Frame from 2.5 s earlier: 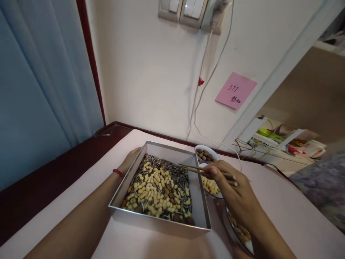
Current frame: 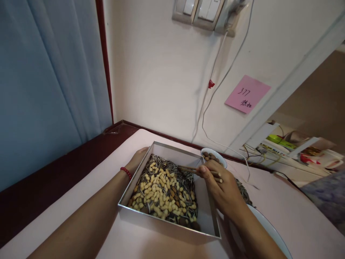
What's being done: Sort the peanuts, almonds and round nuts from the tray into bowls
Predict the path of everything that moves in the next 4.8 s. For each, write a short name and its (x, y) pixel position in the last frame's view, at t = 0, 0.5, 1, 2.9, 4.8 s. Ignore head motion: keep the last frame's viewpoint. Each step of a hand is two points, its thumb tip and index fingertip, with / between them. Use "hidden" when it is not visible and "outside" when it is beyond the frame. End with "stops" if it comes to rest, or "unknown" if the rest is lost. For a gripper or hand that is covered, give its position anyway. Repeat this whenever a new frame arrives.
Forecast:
pair of wooden chopsticks: (200, 172) (236, 187) (301, 214) hidden (304, 214)

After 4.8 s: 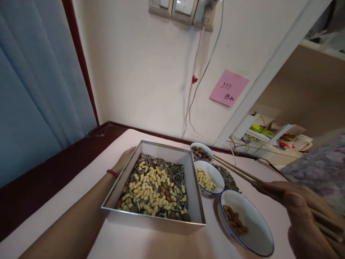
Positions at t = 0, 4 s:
pair of wooden chopsticks: (275, 193) (252, 193)
right hand: (289, 197)/(271, 191) (271, 210)/(253, 197)

